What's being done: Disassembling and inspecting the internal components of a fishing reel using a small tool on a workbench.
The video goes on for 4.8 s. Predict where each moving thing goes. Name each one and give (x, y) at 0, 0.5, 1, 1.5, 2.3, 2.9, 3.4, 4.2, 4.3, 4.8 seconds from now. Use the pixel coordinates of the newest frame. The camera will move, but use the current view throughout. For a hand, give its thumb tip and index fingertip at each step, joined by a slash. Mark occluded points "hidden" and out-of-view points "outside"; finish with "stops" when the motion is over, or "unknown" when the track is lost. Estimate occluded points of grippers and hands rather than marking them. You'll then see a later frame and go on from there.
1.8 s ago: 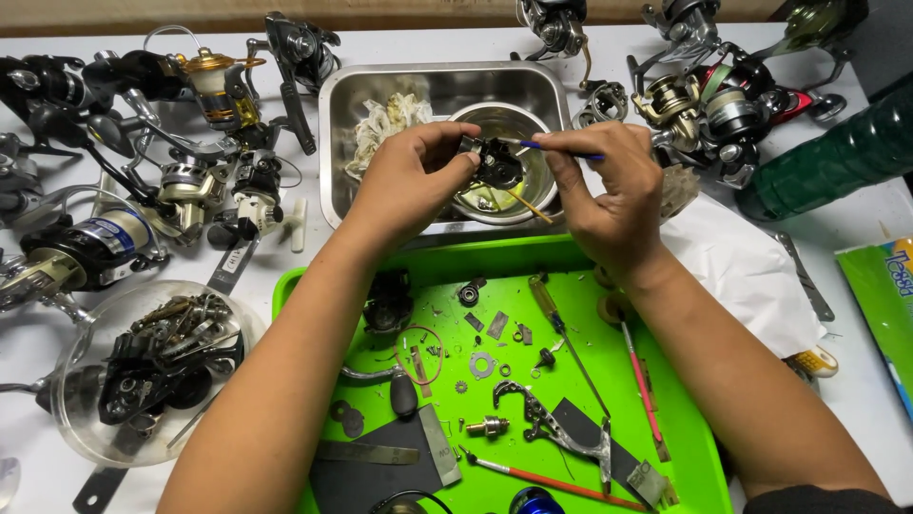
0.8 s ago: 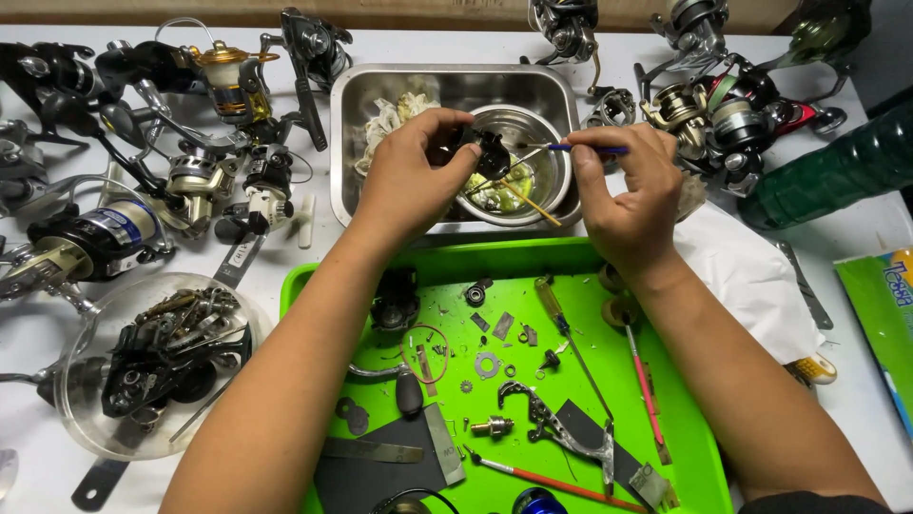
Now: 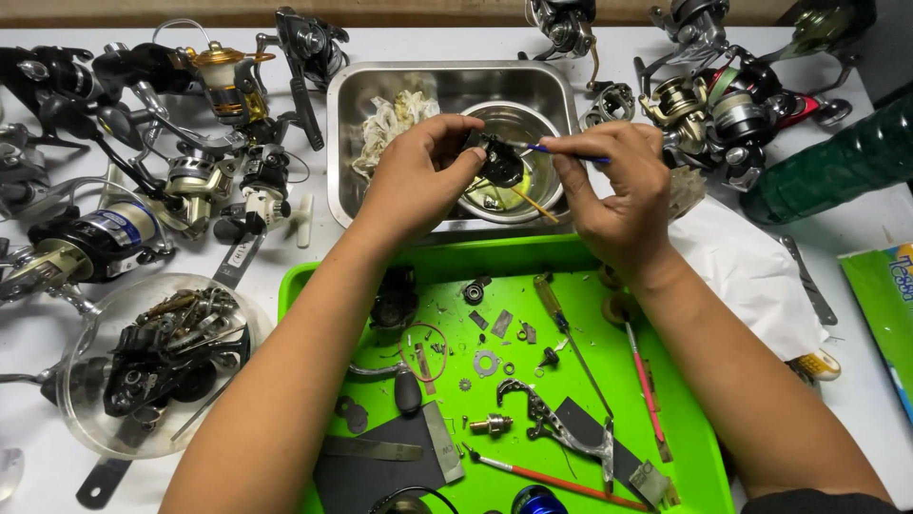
black fishing reel body part: (494, 158) (489, 157) (491, 158) (488, 156) (483, 151) (482, 143) (482, 140) (473, 145) stops
small blue-handled brush: (559, 153) (549, 161) (551, 160) (538, 163) (544, 157) (546, 156) (547, 148) (539, 171) (538, 171) (553, 158)
left hand: (476, 155)/(483, 128) (477, 156)/(481, 126) (478, 152)/(479, 128) (483, 159)/(485, 128) (478, 160)/(481, 125) (472, 157)/(476, 119) (474, 158)/(478, 120) (475, 162)/(480, 123) (473, 162)/(477, 123) (466, 149)/(463, 117)
right hand: (556, 150)/(550, 146) (551, 155)/(546, 155) (553, 158)/(546, 159) (544, 161)/(538, 159) (540, 158)/(532, 154) (549, 157)/(542, 153) (553, 155)/(545, 150) (547, 163)/(542, 163) (546, 165)/(542, 164) (558, 157)/(554, 154)

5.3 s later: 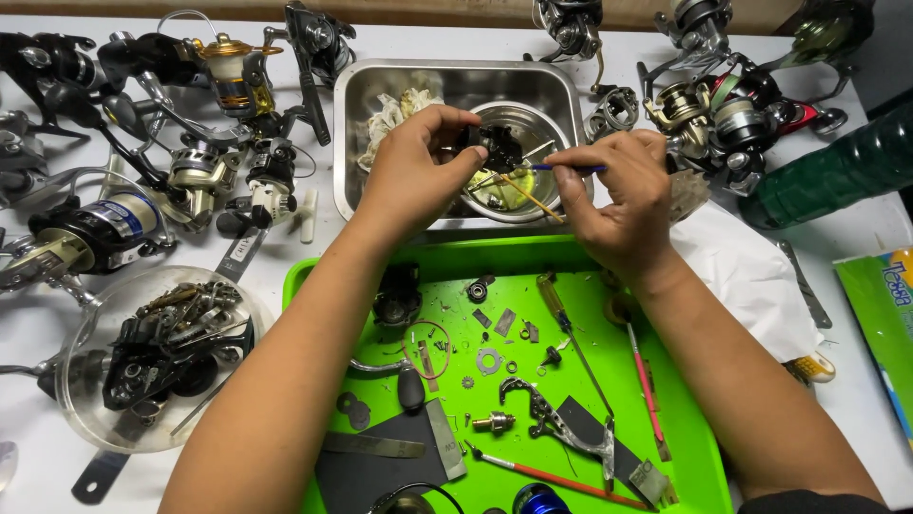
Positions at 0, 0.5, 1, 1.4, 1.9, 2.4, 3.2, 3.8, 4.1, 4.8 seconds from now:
small blue-handled brush: (555, 167) (552, 165) (544, 172) (557, 162) (553, 157) (551, 155) (535, 163) (553, 164) (549, 163) (539, 161)
left hand: (475, 151)/(478, 121) (478, 156)/(481, 121) (476, 154)/(480, 121) (476, 155)/(481, 122) (479, 149)/(480, 122) (488, 152)/(485, 127) stops
right hand: (563, 159)/(555, 157) (557, 163)/(550, 161) (549, 170)/(541, 167) (557, 162)/(548, 159) (553, 159)/(546, 161) (550, 159)/(543, 160) (545, 162)/(539, 165) (558, 160)/(550, 163) (554, 161)/(548, 166) (549, 165)/(542, 167)

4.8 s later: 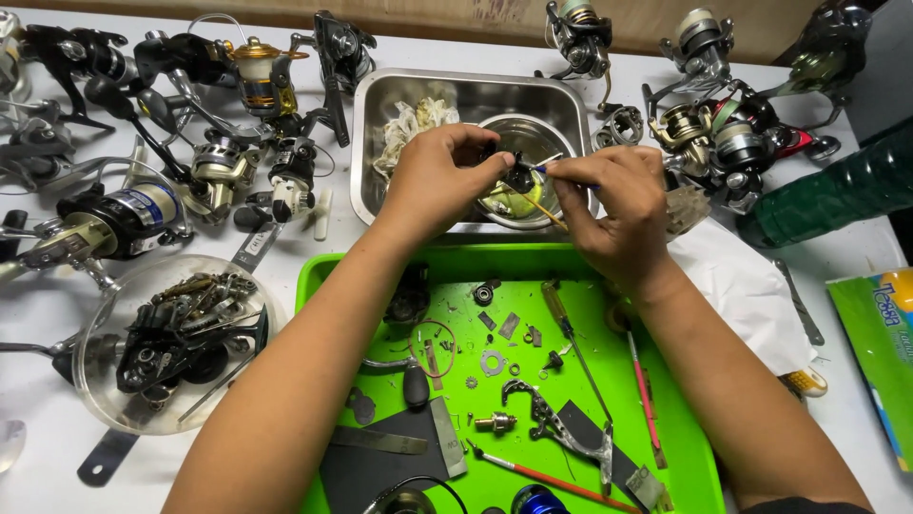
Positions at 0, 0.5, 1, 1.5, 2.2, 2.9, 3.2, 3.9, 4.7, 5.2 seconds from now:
black fishing reel body part: (509, 170) (502, 161) (505, 158) (491, 157) (501, 159) (509, 156) (514, 157) (520, 155) (498, 139) (506, 167)
small blue-handled brush: (549, 171) (562, 168) (568, 166) (572, 166) (585, 162) (557, 172) (565, 172) (585, 165) (591, 166) (577, 166)
left hand: (505, 158)/(498, 139) (501, 160)/(497, 135) (497, 165)/(499, 134) (494, 169)/(496, 136) (493, 159)/(488, 135) (495, 164)/(497, 131) (495, 164)/(497, 130) (499, 158)/(499, 138) (505, 159)/(495, 118) (506, 187)/(519, 148)
right hand: (559, 175)/(552, 177) (569, 167)/(560, 168) (573, 164)/(563, 165) (581, 162)/(572, 161) (589, 157)/(578, 156) (561, 174)/(554, 166) (572, 167)/(561, 165) (588, 161)/(578, 159) (590, 160)/(582, 160) (578, 165)/(573, 161)

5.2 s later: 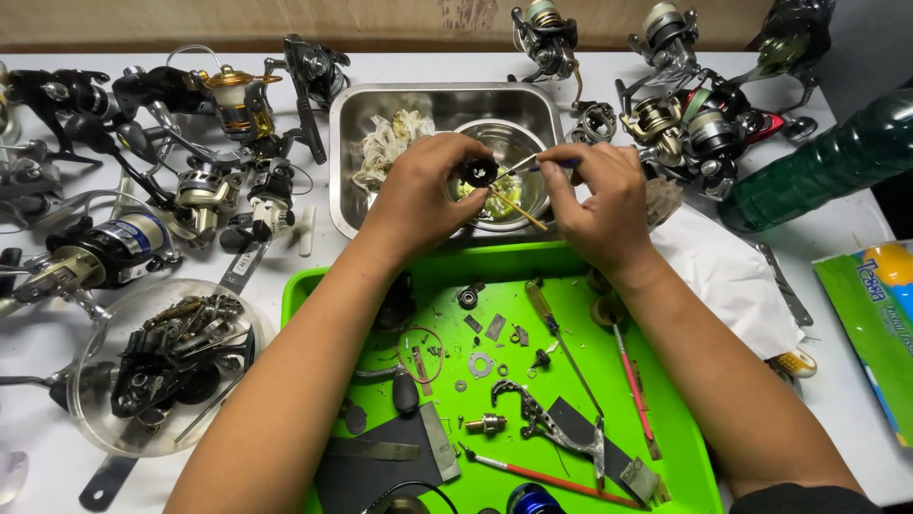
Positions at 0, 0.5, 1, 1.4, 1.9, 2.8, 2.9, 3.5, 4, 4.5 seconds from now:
small blue-handled brush: (546, 166) (522, 179) (522, 184) (525, 185) (567, 165) (541, 174) (528, 179) stops
right hand: (547, 165)/(542, 161) (525, 180)/(521, 176) (520, 182)/(513, 182) (522, 182)/(516, 184) (569, 158)/(558, 160) (540, 172)/(533, 167) (526, 180)/(520, 173) (518, 183)/(511, 190) (526, 178)/(519, 180) (530, 175)/(523, 176)

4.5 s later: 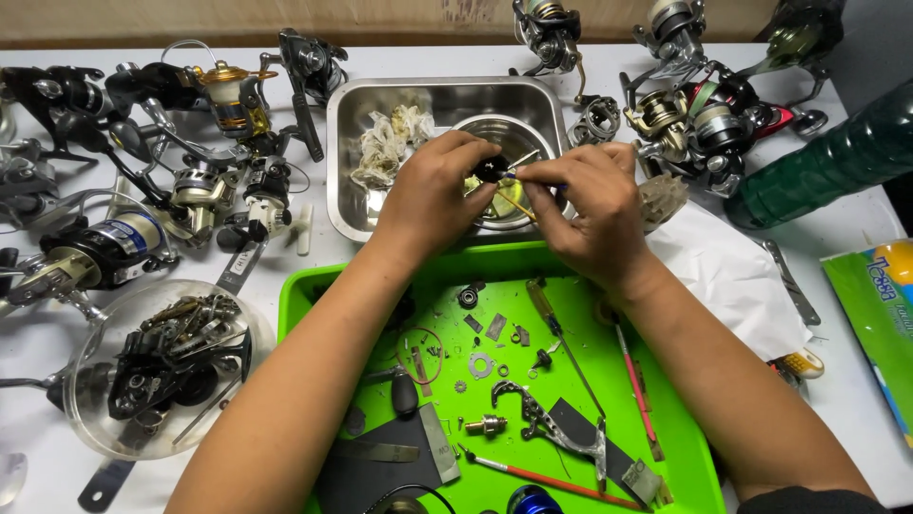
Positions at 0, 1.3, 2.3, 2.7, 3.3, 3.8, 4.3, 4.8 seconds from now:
small blue-handled brush: (526, 176) (560, 165) (557, 166) (556, 174) (566, 145) (541, 159) stops
left hand: (492, 184)/(500, 151) (493, 186)/(510, 153) (494, 187)/(505, 146) (491, 176)/(495, 137) (493, 171)/(494, 129) (496, 174)/(495, 132) (501, 178)/(500, 136) (503, 180)/(509, 141)
right hand: (533, 172)/(524, 173) (565, 159)/(556, 158) (565, 158)/(555, 159) (541, 172)/(537, 167) (572, 139)/(560, 139) (543, 157)/(535, 156) (537, 165)/(530, 169) (542, 167)/(533, 170)

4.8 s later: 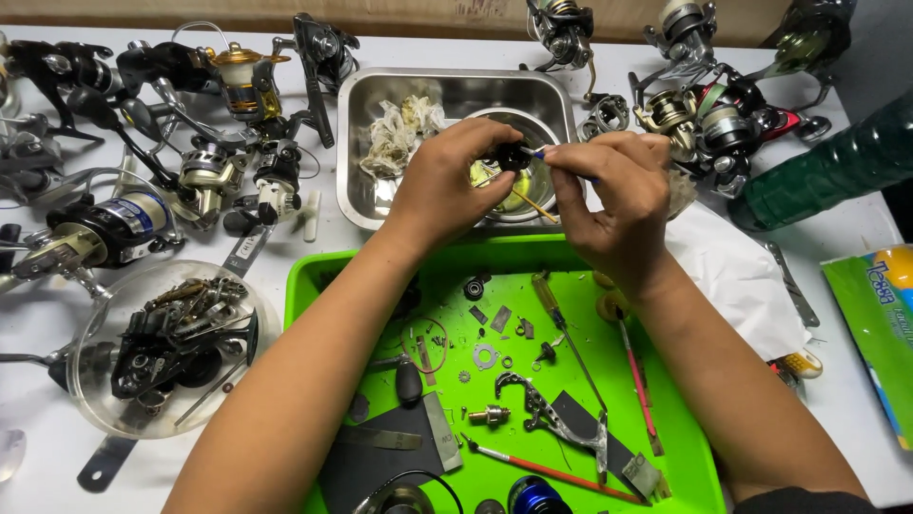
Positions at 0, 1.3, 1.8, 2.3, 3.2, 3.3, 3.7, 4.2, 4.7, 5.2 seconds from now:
black fishing reel body part: (509, 154) (508, 154) (497, 142) (496, 138) (503, 150) stops
small blue-handled brush: (551, 157) (569, 167) (556, 169) (577, 148) (565, 160) (569, 157) (553, 165) (554, 155) (537, 168) (560, 155)
left hand: (513, 174)/(521, 135) (507, 170)/(519, 141) (501, 164)/(509, 125) (499, 158)/(506, 118) (499, 160)/(510, 136) (498, 160)/(510, 137) (497, 158)/(513, 140) (498, 163)/(517, 139) stops
right hand: (556, 160)/(547, 163) (571, 160)/(562, 164) (553, 165)/(547, 163) (587, 145)/(574, 144) (566, 156)/(558, 157) (570, 154)/(562, 154) (556, 162)/(550, 161) (558, 159)/(548, 157) (537, 167)/(532, 170) (560, 155)/(552, 153)

